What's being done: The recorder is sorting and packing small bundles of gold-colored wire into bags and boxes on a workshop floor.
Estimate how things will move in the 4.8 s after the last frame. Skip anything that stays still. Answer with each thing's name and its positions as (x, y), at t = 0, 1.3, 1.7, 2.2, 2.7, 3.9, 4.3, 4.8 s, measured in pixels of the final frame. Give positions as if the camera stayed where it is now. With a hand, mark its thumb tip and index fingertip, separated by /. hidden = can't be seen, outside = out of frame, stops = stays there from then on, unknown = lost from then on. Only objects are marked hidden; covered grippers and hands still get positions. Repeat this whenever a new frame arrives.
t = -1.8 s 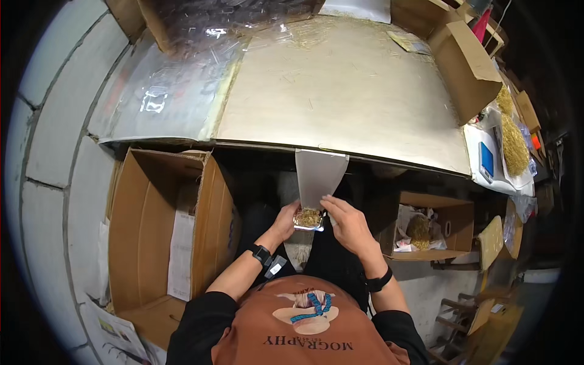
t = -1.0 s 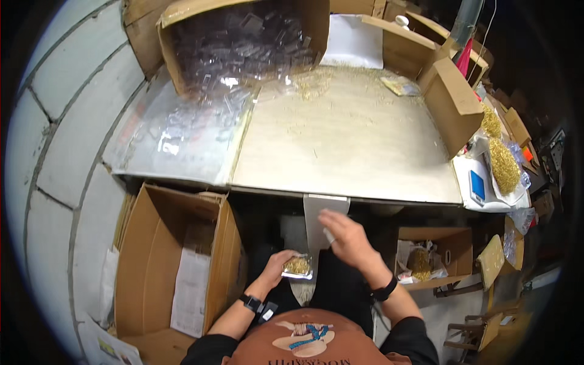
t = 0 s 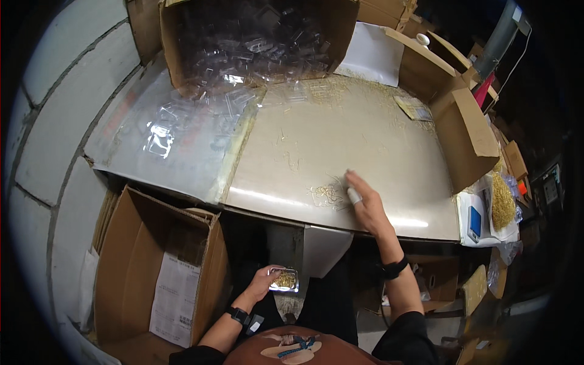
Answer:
clear plastic box of gold wire clips: (284, 280) (301, 293) (304, 290) (310, 294) (303, 287) (178, 248) (202, 279) (205, 279)
small bunch of gold wire clips: (328, 194) (302, 295) hidden hidden hidden hidden hidden hidden
left hand: (280, 273)/(285, 270) (293, 274)/(305, 281) (300, 274)/(307, 276) (303, 277)/(314, 279) (296, 269)/(308, 271) (164, 241)/(176, 242) (192, 273)/(195, 271) (195, 285)/(195, 286)
right hand: (348, 198)/(343, 178) (333, 301)/(328, 288) (317, 304)/(311, 294) (323, 288)/(319, 277) (314, 303)/(316, 283) (326, 292)/(319, 274) (317, 281)/(302, 261) (319, 260)/(313, 242)

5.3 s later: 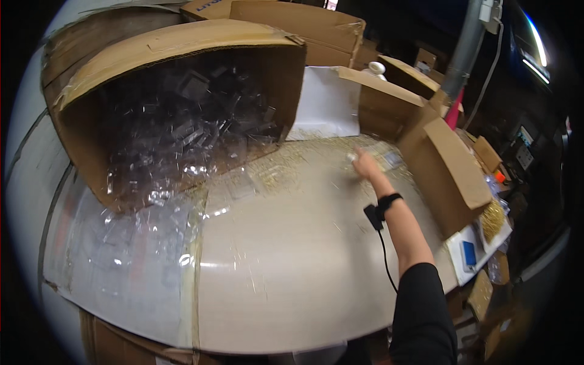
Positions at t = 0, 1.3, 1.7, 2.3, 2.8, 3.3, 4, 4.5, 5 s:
small clear plastic box: hidden (246, 255) (287, 290) (301, 336) outside outside outside outside outside
pile of gold wire clips: (351, 151) (351, 261) (358, 261) (358, 261) (358, 261) (357, 257) (318, 295) (316, 341) outside
left hand: outside (248, 242)/(246, 232) (267, 282)/(263, 281) (281, 331)/(276, 328) outside/(283, 353) outside (283, 353)/(295, 354) (289, 354)/(301, 356) (294, 357)/(305, 356)
right hand: (349, 160)/(354, 147) (358, 283)/(353, 262) (310, 298)/(308, 285) (318, 329)/(313, 322) outside (345, 281)/(352, 258) (330, 294)/(343, 270) (331, 351)/(333, 332) (332, 353)/(331, 336)

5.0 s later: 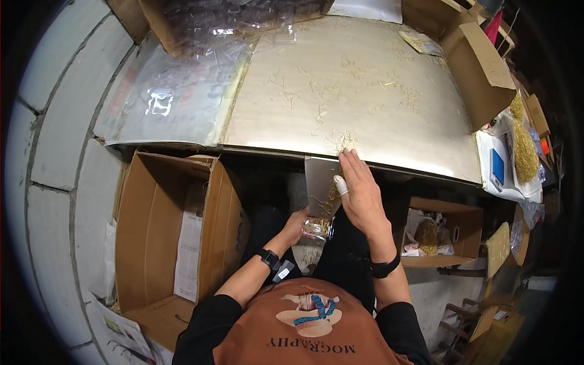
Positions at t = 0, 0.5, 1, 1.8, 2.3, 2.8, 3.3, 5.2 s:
small clear plastic box: (318, 228) (318, 228) (311, 238) (315, 231) (314, 231) (320, 229) (320, 230) (321, 222)
pile of gold wire clips: (328, 203) (318, 228) (309, 238) (309, 234) (311, 233) (319, 231) (319, 231) (320, 223)
left hand: (310, 209)/(321, 213) (309, 214)/(320, 216) (308, 216)/(318, 227) (309, 216)/(322, 214) (307, 211)/(320, 211) (310, 212)/(323, 214) (315, 216)/(322, 213) (291, 205)/(316, 201)
right hand: (342, 181)/(344, 157) (350, 208)/(347, 188) (322, 237)/(327, 213) (322, 242)/(316, 229) (325, 239)/(323, 231) (347, 231)/(347, 215) (335, 234)/(331, 210) (341, 218)/(339, 203)

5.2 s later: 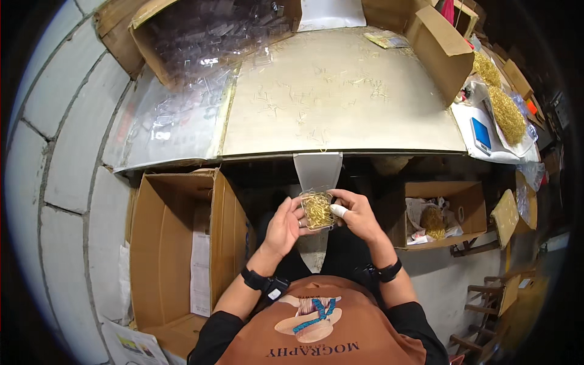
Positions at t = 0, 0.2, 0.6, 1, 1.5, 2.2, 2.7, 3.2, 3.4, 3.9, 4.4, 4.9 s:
small clear plastic box: (318, 211) (319, 224) (323, 226) (319, 230) (310, 224) (308, 221) (312, 214) (316, 218) (317, 217) (307, 213) stops
pile of gold wire clips: (317, 211) (318, 224) (322, 226) (319, 230) (309, 226) (306, 222) (311, 215) (315, 218) (315, 217) (305, 213) (300, 212) (298, 213)
left hand: (287, 198)/(310, 193) (299, 199)/(320, 206) (312, 216)/(318, 207) (311, 213)/(318, 215) (303, 207)/(315, 208) (299, 205)/(307, 205) (307, 226)/(309, 198) (315, 228)/(313, 205) (317, 224)/(314, 204) (293, 204)/(301, 199) (286, 203)/(296, 199) (288, 202)/(300, 199)
right hand: (335, 204)/(332, 192) (332, 217)/(324, 207) (336, 206)/(332, 201) (330, 214)/(329, 211) (324, 224)/(314, 214) (326, 221)/(313, 209) (331, 215)/(330, 203) (337, 213)/(334, 206) (337, 210)/(333, 205) (325, 215)/(321, 205) (314, 233)/(315, 204) (311, 237)/(306, 208)

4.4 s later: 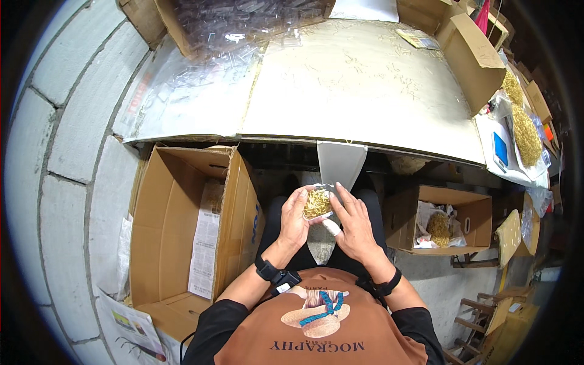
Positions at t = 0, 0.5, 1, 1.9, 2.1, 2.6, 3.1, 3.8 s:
small clear plastic box: (318, 203) (320, 203) (317, 202) (320, 213) (325, 210) (326, 216) (324, 222) hidden
left hand: (304, 191)/(313, 189) (306, 190)/(318, 188) (307, 191)/(318, 189) (290, 187)/(328, 189) (294, 185)/(332, 188) (316, 209)/(332, 199) (322, 223)/(334, 203) (304, 212)/(324, 198)
right hand: (329, 225)/(334, 196) (325, 229)/(324, 199) (328, 222)/(325, 196) (304, 207)/(305, 173) (308, 196)/(314, 158) (307, 194)/(309, 164) (307, 194)/(310, 171) (299, 198)/(301, 172)

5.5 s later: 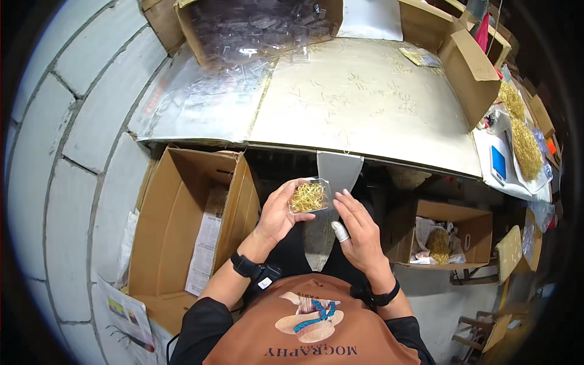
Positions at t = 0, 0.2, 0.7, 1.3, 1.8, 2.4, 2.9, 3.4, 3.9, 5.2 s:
small clear plastic box: (310, 196) (313, 198) (321, 205) (326, 206) (332, 171) (317, 173) (319, 183) (321, 194) (317, 194) (197, 189)
pile of gold wire clips: (308, 196) (312, 198) (310, 204) (325, 210) (329, 172) (316, 173) (317, 182) (320, 193) (315, 194) (196, 190)
left hand: (291, 184)/(308, 182) (299, 199)/(313, 182) (316, 211)/(321, 189) (297, 180)/(330, 181) (292, 146)/(332, 153) (286, 148)/(324, 157) (294, 159)/(321, 165) (311, 177)/(325, 177) (301, 177)/(318, 178) (173, 185)/(192, 179)
right hand: (339, 225)/(337, 201) (334, 225)/(332, 199) (324, 232)/(316, 202) (314, 198)/(312, 159) (358, 125)/(360, 92) (368, 176)/(355, 152) (352, 179)/(346, 170) (337, 190)/(338, 188) (330, 200)/(329, 179) (213, 181)/(203, 142)

